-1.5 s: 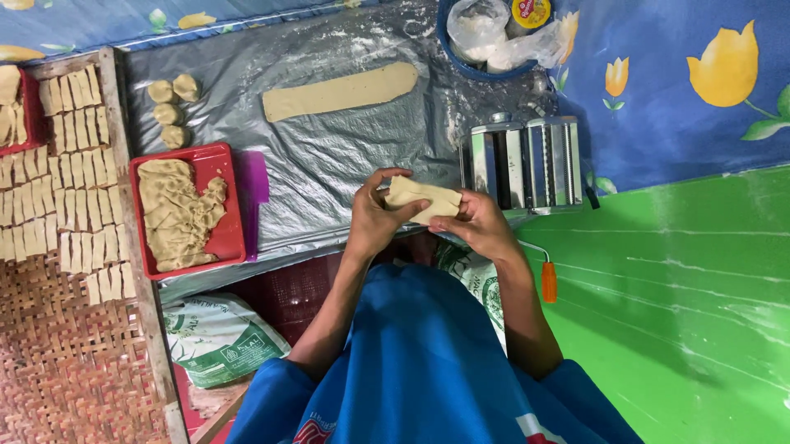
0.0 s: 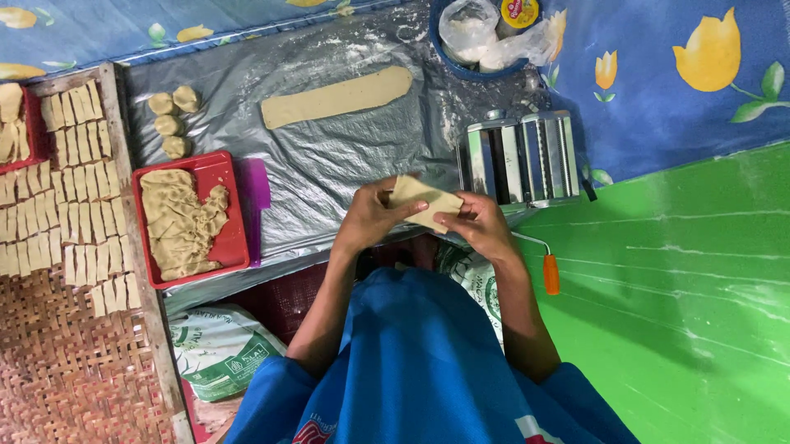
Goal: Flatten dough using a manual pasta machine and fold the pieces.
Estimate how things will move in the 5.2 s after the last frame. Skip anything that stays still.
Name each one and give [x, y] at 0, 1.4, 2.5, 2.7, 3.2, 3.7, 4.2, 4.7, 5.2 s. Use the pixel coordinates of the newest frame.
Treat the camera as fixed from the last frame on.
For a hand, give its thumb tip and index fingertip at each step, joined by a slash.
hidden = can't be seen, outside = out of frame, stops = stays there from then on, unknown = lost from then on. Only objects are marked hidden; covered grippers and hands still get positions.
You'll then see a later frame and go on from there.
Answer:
flattened dough piece: [425, 203] [442, 196] [525, 227] [560, 211] [567, 192] [575, 192] [543, 183] [528, 176] [490, 174]
pasta machine crank with orange handle: [551, 274] [551, 274] [551, 274] [551, 274] [551, 274] [551, 274] [579, 287] [465, 278] [440, 289]
left hand: [430, 208]/[422, 191] [439, 206]/[432, 199] [506, 222]/[508, 222] [536, 209]/[544, 189] [559, 185]/[582, 162] [564, 202]/[592, 185] [553, 170]/[558, 170] [540, 165]/[544, 160] [427, 178]/[434, 172]
right hand: [434, 220]/[441, 207] [440, 198]/[445, 204] [554, 225]/[558, 218] [588, 207]/[588, 202] [592, 185]/[592, 182] [596, 198]/[609, 186] [554, 271]/[559, 279] [448, 272]/[459, 293] [424, 289]/[426, 307]

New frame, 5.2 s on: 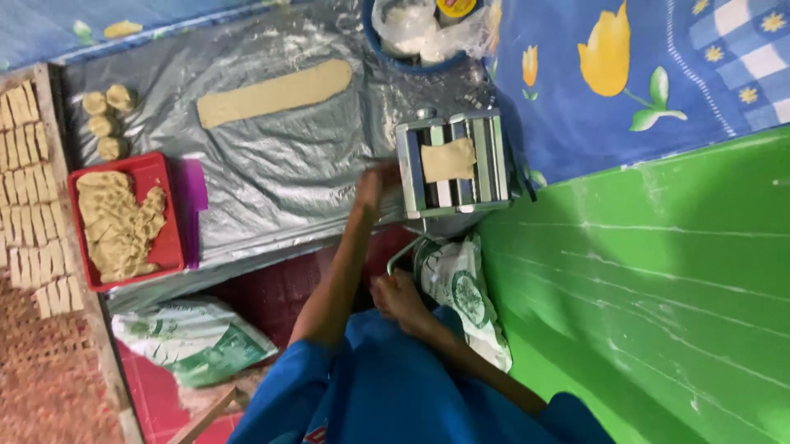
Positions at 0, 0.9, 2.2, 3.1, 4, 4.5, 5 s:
flattened dough piece: [448, 160] [463, 159] [432, 168] [430, 169] [430, 170] [428, 171] [430, 176]
pasta machine crank with orange handle: [390, 276] [433, 253] [508, 273] hidden [506, 252] [437, 271] [493, 273]
left hand: [384, 164]/[393, 159] [422, 156]/[425, 158] [401, 161]/[402, 169] [397, 162]/[400, 169] [400, 163]/[403, 168] [402, 163]/[404, 169] [411, 167]/[413, 172]
right hand: [378, 277]/[380, 294] [425, 251]/[430, 271] [495, 203]/[501, 191] [471, 156]/[472, 143] [498, 241]/[501, 250] [429, 239]/[426, 253] [474, 263]/[472, 285]

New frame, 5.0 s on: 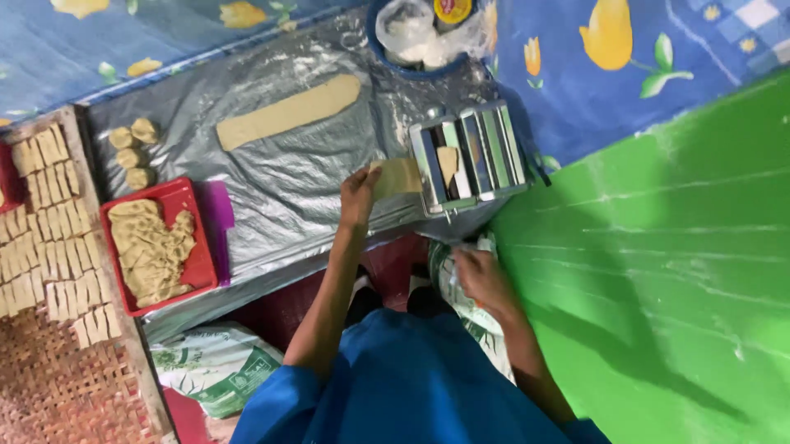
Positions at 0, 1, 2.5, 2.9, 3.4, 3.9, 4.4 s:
flattened dough piece: [401, 175] [387, 176] [386, 176] [353, 176] [323, 152] stops
pasta machine crank with orange handle: [472, 261] [474, 287] [463, 247] stops
left hand: [381, 168]/[384, 173] [360, 161]/[366, 163] [320, 160]/[326, 162] [268, 176]/[276, 178] [237, 158]/[247, 164] [233, 149]/[240, 155] [231, 146]/[232, 149]
right hand: [456, 255]/[456, 277] [449, 254]/[459, 276] [432, 166]/[425, 161] [406, 150]/[386, 151] [353, 103]/[339, 107] [352, 102]/[349, 102] [361, 108]/[360, 109]

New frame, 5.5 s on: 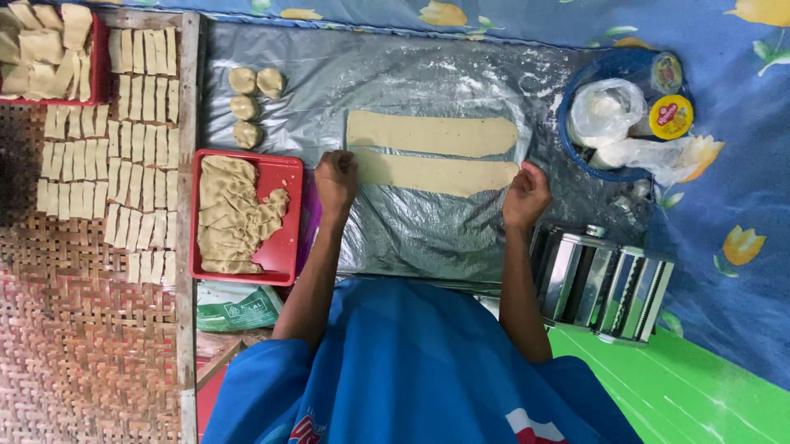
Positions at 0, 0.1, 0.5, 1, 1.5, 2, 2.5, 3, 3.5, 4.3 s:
flattened dough piece: [434, 174] [435, 174] [422, 158] stops
small dough ball: [270, 81] [270, 81] [270, 81] [270, 81] [270, 81] [261, 67] [247, 63] [272, 149] [283, 197] [300, 227]
left hand: [355, 167]/[352, 157] [353, 168]/[351, 158] [352, 181]/[353, 172] [321, 203]/[318, 195] [266, 128]/[261, 117] [264, 87]/[254, 55] [253, 81]/[237, 43] [263, 154]/[264, 142] [272, 196]/[287, 190] [309, 224]/[308, 227]
right hand: [519, 175]/[524, 162] [521, 178]/[523, 165] [500, 207]/[503, 194] [399, 212]/[397, 203] [352, 218]/[352, 210] [353, 239]/[354, 233] [341, 235]/[340, 226] [280, 203]/[300, 163] [268, 217]/[268, 190] [283, 249]/[265, 210]

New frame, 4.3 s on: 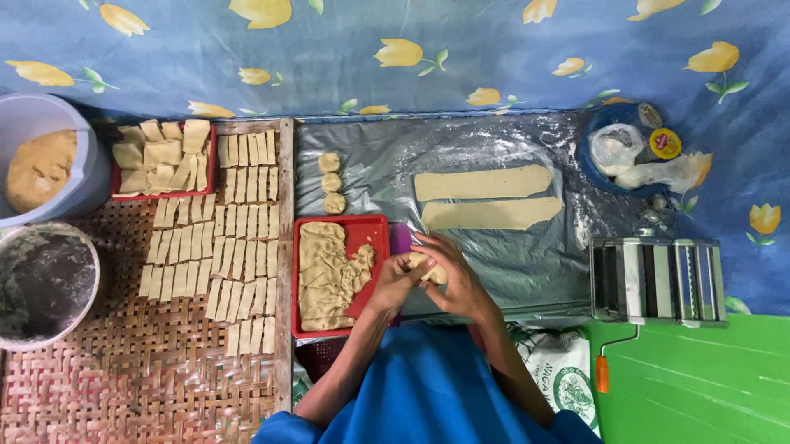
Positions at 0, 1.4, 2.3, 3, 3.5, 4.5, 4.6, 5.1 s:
small dough ball: [427, 268] [467, 237] [474, 229] [513, 222] [499, 231] [502, 233] [508, 234] [512, 233]
left hand: [437, 263]/[434, 267] [489, 230]/[483, 219] [471, 212]/[483, 232] [485, 223]/[495, 225] [516, 243]/[500, 218] [512, 236]/[502, 225] [516, 237]/[504, 225] [519, 240]/[500, 222]
right hand: [422, 285]/[412, 249] [505, 241]/[505, 229] [504, 239]/[504, 222] [515, 227]/[504, 218] [512, 229]/[490, 220] [506, 252]/[506, 215] [506, 256]/[508, 216] [510, 242]/[516, 242]

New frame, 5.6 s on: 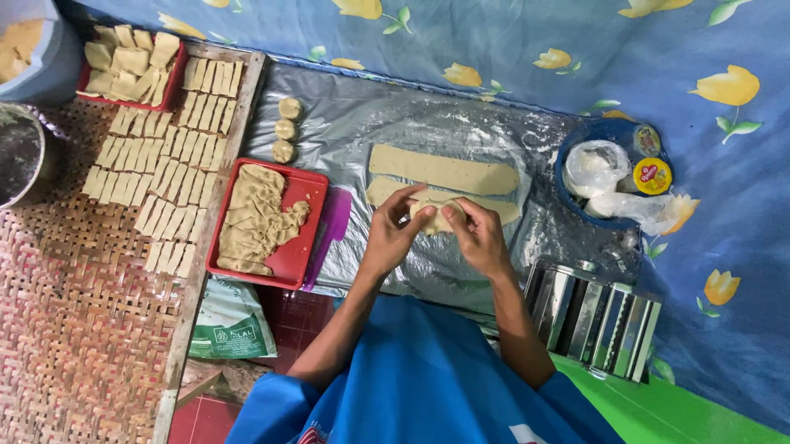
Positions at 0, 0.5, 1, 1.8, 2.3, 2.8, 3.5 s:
small dough ball: [437, 216] [440, 208] [440, 209] [438, 200] [435, 204] [441, 212] [442, 218]
right hand: [448, 211]/[443, 220] [449, 210]/[448, 211] [449, 201]/[445, 221] [438, 225]/[440, 208] [441, 216]/[447, 231] [444, 212]/[448, 230] [453, 204]/[444, 202]

